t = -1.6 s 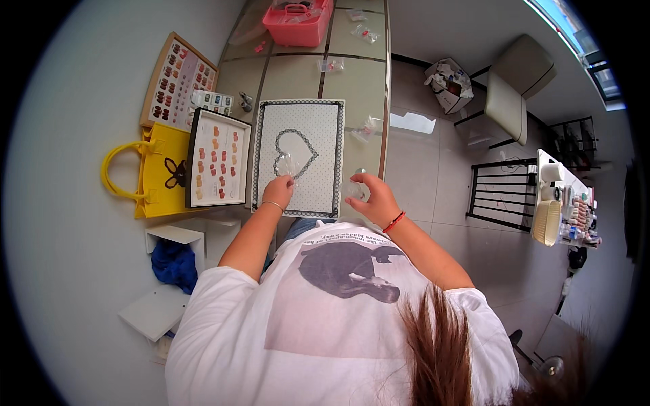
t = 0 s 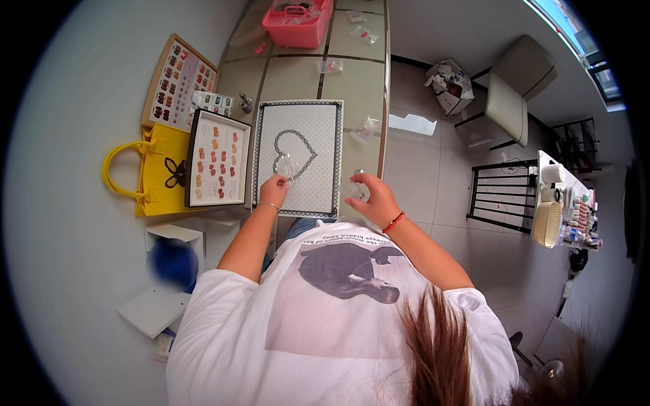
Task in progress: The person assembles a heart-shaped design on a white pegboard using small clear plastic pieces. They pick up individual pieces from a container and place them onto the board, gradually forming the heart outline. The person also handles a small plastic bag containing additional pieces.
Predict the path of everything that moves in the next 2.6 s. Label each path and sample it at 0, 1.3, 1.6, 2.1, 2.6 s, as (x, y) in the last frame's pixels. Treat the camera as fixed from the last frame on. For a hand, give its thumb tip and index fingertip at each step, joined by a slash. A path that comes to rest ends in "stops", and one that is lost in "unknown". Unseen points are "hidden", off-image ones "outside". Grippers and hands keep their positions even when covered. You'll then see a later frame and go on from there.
small clear plastic piece: hidden hidden (290, 181) (341, 181) hidden
left hand: (288, 188)/(286, 179) (290, 190)/(289, 183) (290, 188)/(287, 184) (334, 183)/(335, 178) (292, 184)/(291, 177)

